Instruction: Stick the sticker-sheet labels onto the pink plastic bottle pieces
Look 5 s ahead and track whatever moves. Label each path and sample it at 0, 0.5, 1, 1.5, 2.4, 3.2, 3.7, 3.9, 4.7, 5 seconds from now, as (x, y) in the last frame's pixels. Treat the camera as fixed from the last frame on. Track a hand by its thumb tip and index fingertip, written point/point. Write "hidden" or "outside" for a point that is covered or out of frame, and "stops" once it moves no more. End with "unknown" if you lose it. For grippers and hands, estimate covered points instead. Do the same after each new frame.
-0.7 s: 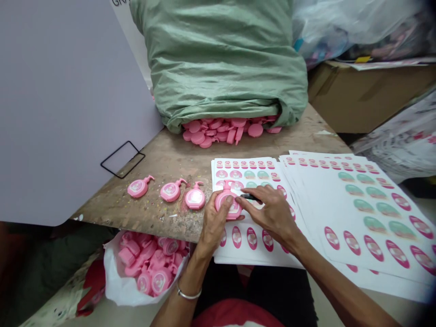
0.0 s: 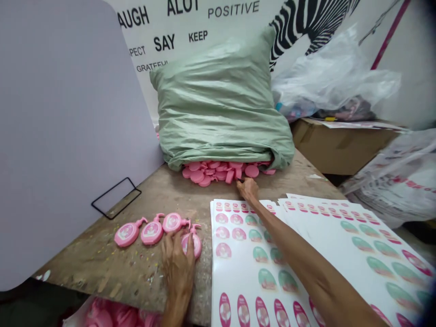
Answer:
pink plastic bottle piece: hidden (242, 270) (213, 260) (214, 262) (215, 262) (215, 264) (214, 266) (211, 268) (222, 272) (222, 271)
small black craft blade: (262, 248) (267, 242) (240, 244) (238, 248) (239, 241) hidden hidden hidden (251, 268) (249, 265)
round pink sticker: (223, 251) (223, 251) (223, 251) (223, 251) (223, 251) (224, 249) (227, 239) (233, 238) (223, 277) (222, 273)
left hand: (188, 237)/(185, 232) (253, 268)/(255, 262) (220, 249)/(216, 242) (218, 251)/(217, 244) (217, 252)/(217, 245) (218, 256)/(216, 247) (215, 259)/(211, 249) (213, 258)/(209, 245) (207, 252)/(220, 245) (203, 249)/(220, 245)
right hand: (237, 180)/(239, 183) (262, 250)/(262, 256) (240, 244)/(241, 248) (237, 246)/(238, 252) (236, 240)/(239, 242) (230, 247)/(240, 249) (232, 230)/(247, 239) (242, 234)/(242, 239) (236, 272)/(231, 263) (234, 269)/(231, 261)

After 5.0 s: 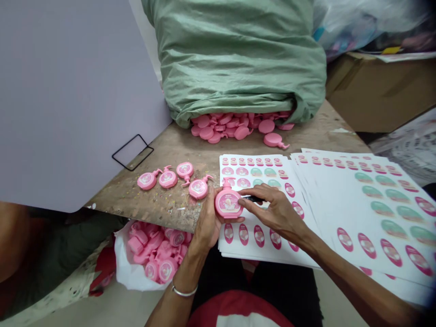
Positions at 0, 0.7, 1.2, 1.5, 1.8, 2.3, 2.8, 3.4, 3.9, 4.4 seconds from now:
pink plastic bottle piece: (229, 203) (230, 204) (230, 200) (212, 198) (191, 190) stops
pink plastic bottle piece: (273, 140) (273, 140) (273, 140) (273, 140) (273, 138) (246, 202) (234, 188) stops
small black craft blade: (253, 198) (253, 199) (242, 189) (272, 162) (282, 147) (276, 188) (255, 179) (258, 181) (269, 175) (258, 185)
round pink sticker: (229, 203) (230, 203) (230, 199) (213, 198) (191, 190) stops
round pink sticker: (243, 183) (243, 183) (243, 183) (243, 183) (243, 183) (243, 183) (243, 183) (244, 182) (247, 174) (234, 185)
left hand: (213, 186)/(227, 186) (226, 193)/(228, 186) (219, 192)/(228, 192) (210, 189)/(209, 190) (187, 181)/(183, 178) (258, 204)/(255, 200) (237, 180)/(234, 180) (237, 179)/(235, 180) (233, 177)/(230, 177) (219, 176)/(230, 174)
right hand: (240, 200)/(237, 196) (239, 200)/(236, 197) (229, 195)/(242, 178) (262, 165)/(269, 157) (282, 145)/(283, 146) (267, 193)/(262, 195) (256, 178)/(256, 181) (253, 179)/(256, 181) (257, 173)/(262, 177) (245, 181)/(240, 181)

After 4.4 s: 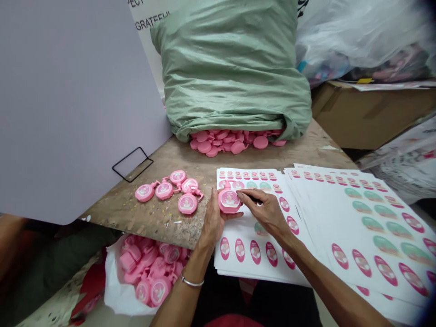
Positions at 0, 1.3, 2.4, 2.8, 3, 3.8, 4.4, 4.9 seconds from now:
pink plastic bottle piece: (229, 201) (230, 200) (168, 203) stops
pink plastic bottle piece: hidden hidden hidden (230, 168) (235, 216) (218, 200) stops
small black craft blade: (253, 199) (251, 197) (242, 171) (240, 164) (244, 206) (238, 194) stops
round pink sticker: (230, 199) (231, 198) (168, 203) stops
left hand: (215, 190)/(226, 187) (224, 189)/(230, 187) (164, 195)/(160, 193) (204, 195)/(202, 183) (245, 222)/(243, 220) (219, 190)/(221, 192) (219, 191)/(222, 192) unknown
right hand: (240, 195)/(236, 194) (239, 195)/(236, 193) (238, 149)/(242, 143) (238, 170)/(236, 166) (242, 214)/(238, 209) (237, 192)/(238, 195) (238, 193)/(238, 196) (232, 192)/(237, 193)

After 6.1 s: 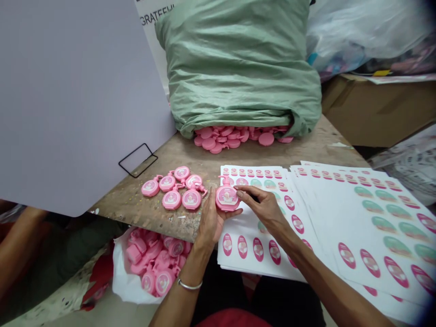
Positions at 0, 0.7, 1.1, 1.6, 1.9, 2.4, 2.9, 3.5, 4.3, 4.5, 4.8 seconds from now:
pink plastic bottle piece: (228, 198) (240, 199) (233, 209) (233, 207) stops
small black craft blade: (251, 195) (253, 190) (256, 198) (260, 206) (259, 206) (259, 206) (258, 206) (258, 207) (260, 208) (260, 208) (261, 198)
round pink sticker: (228, 196) (245, 173) (242, 196) (235, 205) (233, 205) stops
left hand: (217, 187)/(226, 186) (244, 198)/(244, 190) (223, 193)/(236, 193) (219, 193)/(235, 194) (218, 192)/(235, 193) (218, 192)/(235, 192) (217, 192)/(236, 193) (217, 192)/(236, 193) (218, 191)/(236, 192) (221, 192)/(236, 193) (235, 203)/(227, 190)
right hand: (238, 193)/(235, 190) (255, 178)/(256, 195) (252, 194)/(250, 192) (246, 202)/(245, 199) (245, 203)/(245, 198) (245, 202)/(245, 198) (244, 202)/(244, 198) (243, 202)/(245, 199) (244, 200)/(247, 197) (244, 201)/(247, 197) (248, 197)/(259, 185)

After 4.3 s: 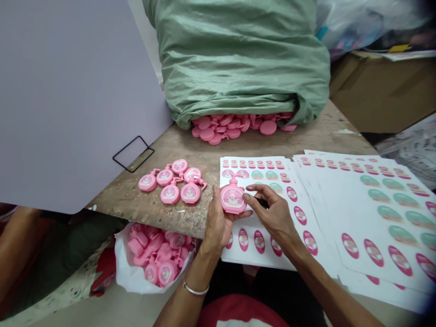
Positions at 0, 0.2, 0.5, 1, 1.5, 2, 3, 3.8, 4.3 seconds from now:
pink plastic bottle piece: (165, 177) (165, 177) (165, 177) (165, 177) (155, 174) hidden hidden hidden hidden
pink plastic bottle piece: (179, 166) (179, 166) (179, 166) (179, 166) (179, 166) (147, 202) hidden hidden hidden
pink plastic bottle piece: (192, 175) (192, 175) (192, 175) (192, 175) (185, 178) (153, 216) hidden hidden hidden
pink plastic bottle piece: (190, 193) (190, 193) (190, 193) (186, 195) (182, 197) (138, 245) hidden hidden hidden
pink plastic bottle piece: (233, 199) (233, 199) (230, 199) (194, 200) (170, 196) hidden hidden hidden hidden
small black craft blade: (262, 202) (262, 201) (262, 191) (248, 175) (196, 187) (163, 229) (217, 241) (236, 260) (238, 263)
round pink sticker: (192, 174) (192, 174) (192, 174) (192, 174) (185, 177) (153, 215) hidden hidden hidden
round pink sticker: (190, 193) (190, 193) (190, 193) (186, 195) (182, 197) (139, 247) hidden hidden hidden
round pink sticker: (233, 198) (233, 198) (230, 198) (195, 200) (169, 195) hidden hidden hidden hidden
left hand: (217, 185)/(236, 185) (220, 186)/(236, 186) (235, 197)/(227, 184) (185, 191)/(186, 188) (150, 166)/(154, 167) (112, 224)/(122, 220) (176, 236)/(174, 224) (189, 269)/(186, 253) (167, 229)/(162, 219)
right hand: (244, 194)/(247, 190) (244, 194)/(248, 190) (249, 190)/(260, 178) (232, 175)/(234, 173) (191, 202)/(193, 169) (165, 237)/(159, 203) (211, 245)/(211, 222) (229, 262)/(227, 244) (231, 263)/(229, 245)

